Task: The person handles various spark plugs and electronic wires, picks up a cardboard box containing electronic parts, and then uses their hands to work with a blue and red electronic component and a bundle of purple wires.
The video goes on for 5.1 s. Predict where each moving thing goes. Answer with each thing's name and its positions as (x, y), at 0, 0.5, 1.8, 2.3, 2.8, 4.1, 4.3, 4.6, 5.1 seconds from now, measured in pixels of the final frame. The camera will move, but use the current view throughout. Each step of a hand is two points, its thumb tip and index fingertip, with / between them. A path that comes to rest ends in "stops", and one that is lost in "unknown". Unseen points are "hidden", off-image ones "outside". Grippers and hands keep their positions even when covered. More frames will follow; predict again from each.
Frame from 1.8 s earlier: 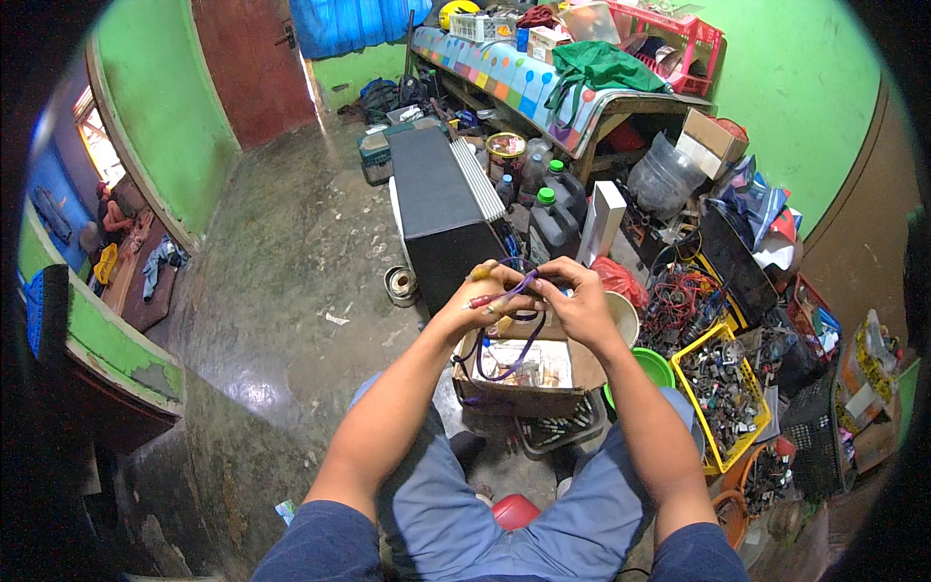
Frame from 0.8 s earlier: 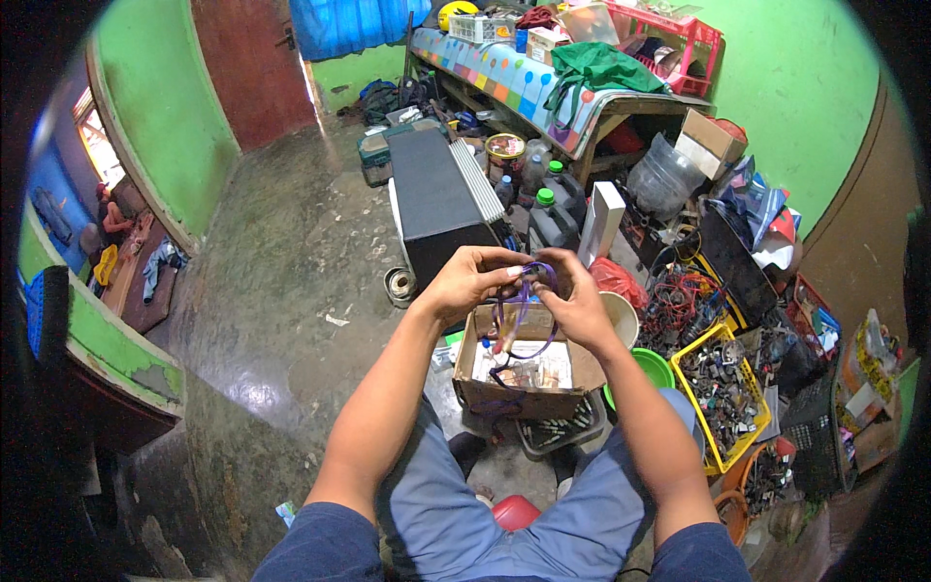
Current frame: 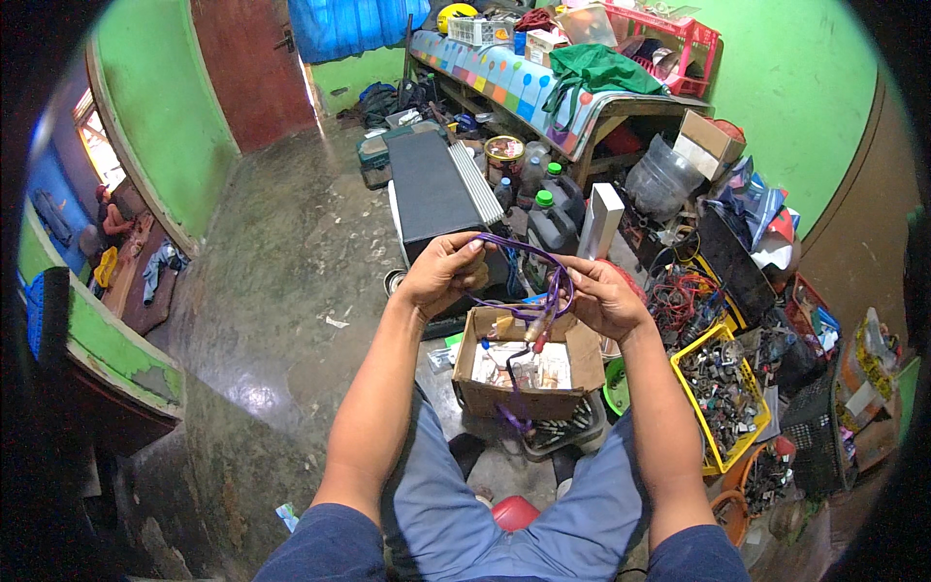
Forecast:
purple cable with RCA plugs: (550, 285) (498, 276) (528, 199) (592, 289) (635, 339) (587, 319) (601, 312) (595, 308) (605, 320)
left hand: (477, 238)/(490, 247) (420, 213)/(433, 211) (433, 220)/(454, 202) (523, 288)/(525, 265) (622, 340)/(621, 339) (568, 313)/(574, 301) (581, 319)/(585, 312) (582, 323)/(581, 316) (586, 327)/(582, 332)
right hand: (573, 275)/(547, 260) (561, 266)/(555, 270) (662, 245)/(645, 263) (700, 324)/(699, 325) (653, 336)/(647, 331) (614, 322)/(610, 314) (625, 310)/(617, 301) (629, 314)/(610, 304) (617, 331)/(605, 323)

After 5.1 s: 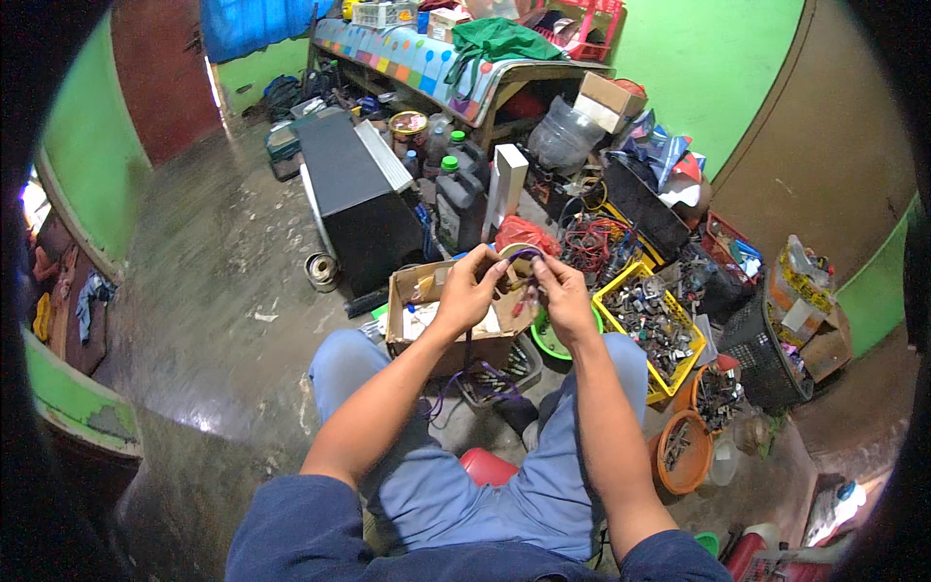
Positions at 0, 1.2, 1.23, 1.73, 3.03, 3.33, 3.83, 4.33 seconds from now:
purple cable with RCA plugs: (521, 255) (501, 254) (499, 252) (509, 263) (516, 246) (499, 239) (504, 241) (508, 252)
left hand: (504, 263)/(501, 269) (485, 257)/(485, 265) (484, 255)/(485, 263) (490, 268)/(483, 247) (495, 258)/(494, 260) (480, 253)/(481, 260) (486, 257)/(483, 256) (490, 260)/(494, 258)
right hand: (533, 262)/(521, 258) (523, 252)/(509, 262) (524, 253)/(509, 263) (529, 266)/(520, 263) (555, 237)/(553, 232) (527, 255)/(523, 252) (515, 261)/(507, 261) (499, 277)/(499, 274)

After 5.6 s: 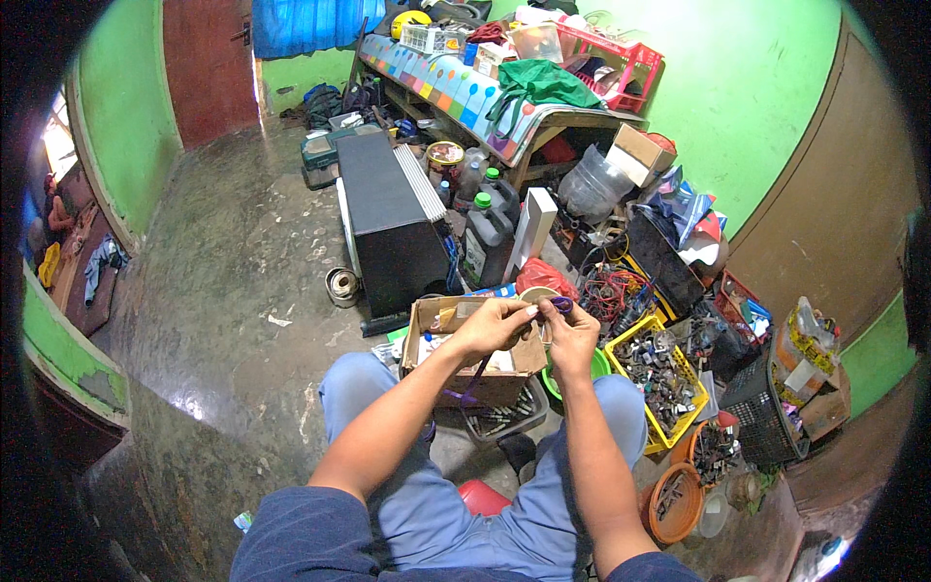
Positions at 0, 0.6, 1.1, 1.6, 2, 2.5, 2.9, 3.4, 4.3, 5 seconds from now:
purple cable with RCA plugs: (553, 304) (535, 316) (529, 295) (531, 285) (521, 286) (536, 286) (522, 293) (501, 299) (516, 314) (523, 305)
left hand: (536, 315)/(541, 319) (523, 316)/(519, 306) (523, 304)/(514, 286) (516, 290)/(514, 296) (503, 280)/(505, 286) (513, 288)/(517, 288) (504, 280)/(508, 281) (496, 277)/(495, 277) (523, 309)/(518, 305) (537, 328)/(538, 309)
right hand: (542, 303)/(541, 300) (541, 327)/(546, 306) (548, 317)/(551, 312) (554, 308)/(555, 303) (530, 317)/(532, 311) (539, 309)/(539, 304) (522, 318)/(523, 310) (500, 336)/(500, 324) (532, 312)/(530, 299) (550, 304)/(550, 294)

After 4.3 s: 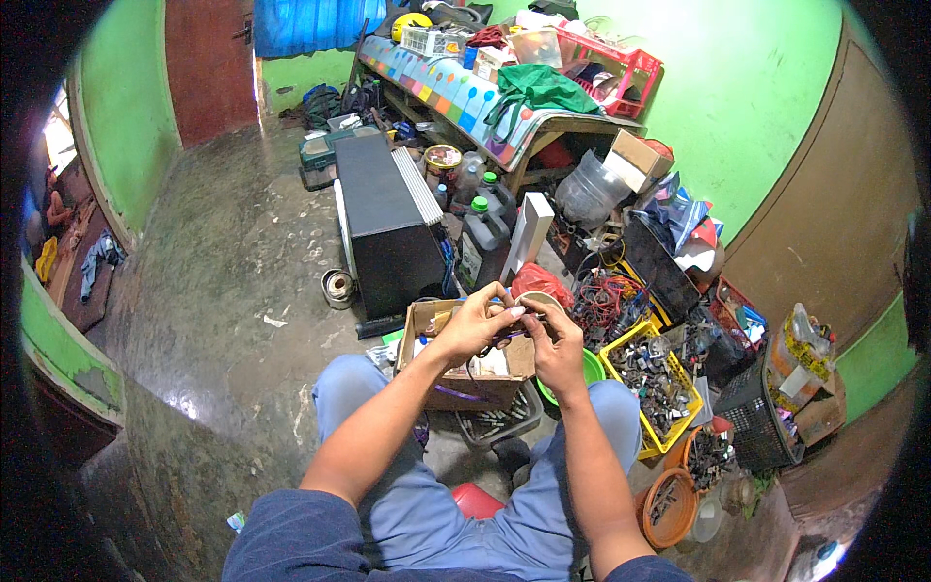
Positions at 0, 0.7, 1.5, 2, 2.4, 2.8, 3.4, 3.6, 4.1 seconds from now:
purple cable with RCA plugs: (512, 319) (519, 310) (514, 312) (504, 311) (521, 302) (525, 292) (522, 295) (512, 296) (499, 297)
left hand: (519, 314)/(514, 309) (532, 333)/(534, 314) (522, 323)/(526, 319) (515, 317)/(506, 310) (513, 306)/(504, 309) (500, 285)/(505, 290) (496, 285)/(517, 285) (515, 294)/(522, 288) (506, 294)/(508, 287)
right hand: (528, 317)/(526, 304) (546, 309)/(546, 299) (535, 322)/(538, 293) (513, 337)/(516, 306) (536, 321)/(543, 304) (536, 314)/(542, 313) (523, 322)/(528, 320) (519, 327)/(525, 322) (505, 335)/(514, 331)

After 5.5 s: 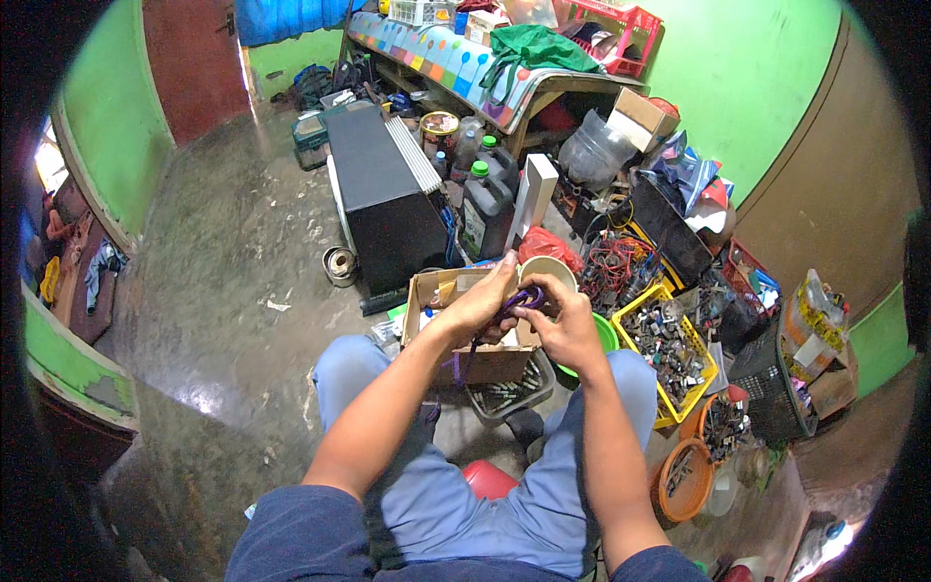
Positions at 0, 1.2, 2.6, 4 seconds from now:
purple cable with RCA plugs: (522, 300) (518, 296) (542, 264) (500, 275)
left hand: (512, 254)/(519, 258) (504, 271)/(508, 249) (510, 265)/(519, 252) (515, 265)/(508, 252)
right hand: (520, 311)/(525, 284) (523, 305)/(535, 298) (546, 283)/(554, 285) (511, 295)/(508, 289)

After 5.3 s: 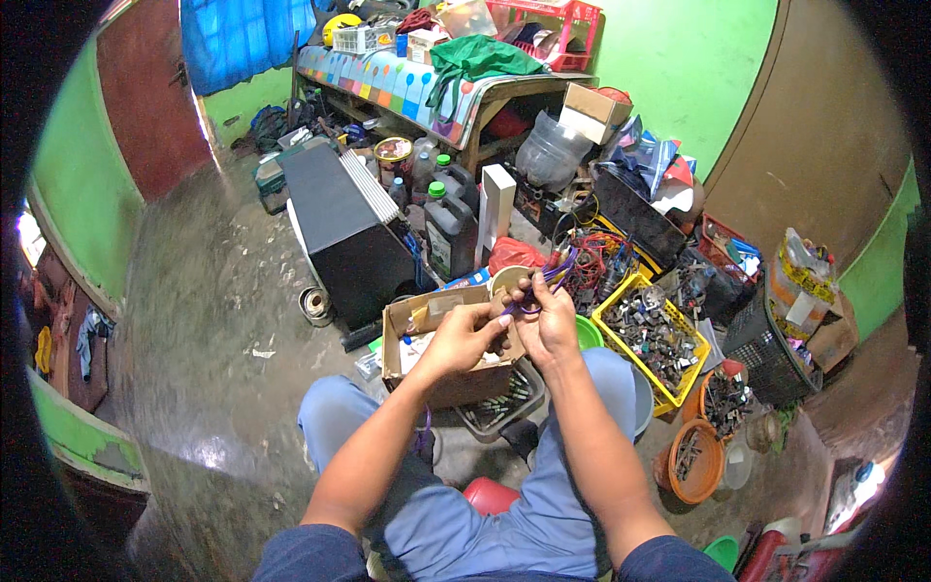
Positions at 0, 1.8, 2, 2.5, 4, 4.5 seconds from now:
purple cable with RCA plugs: (541, 288) (480, 318) (483, 319) (525, 277) (501, 309) (536, 284)
left hand: (511, 317)/(505, 329) (470, 302)/(462, 302) (476, 300)/(466, 301) (471, 289)/(470, 297) (490, 317)/(483, 311) (483, 294)/(484, 291)
right hand: (541, 271)/(531, 275) (489, 346)/(487, 314) (488, 342)/(490, 315) (513, 284)/(515, 297) (481, 337)/(479, 327) (503, 295)/(502, 291)

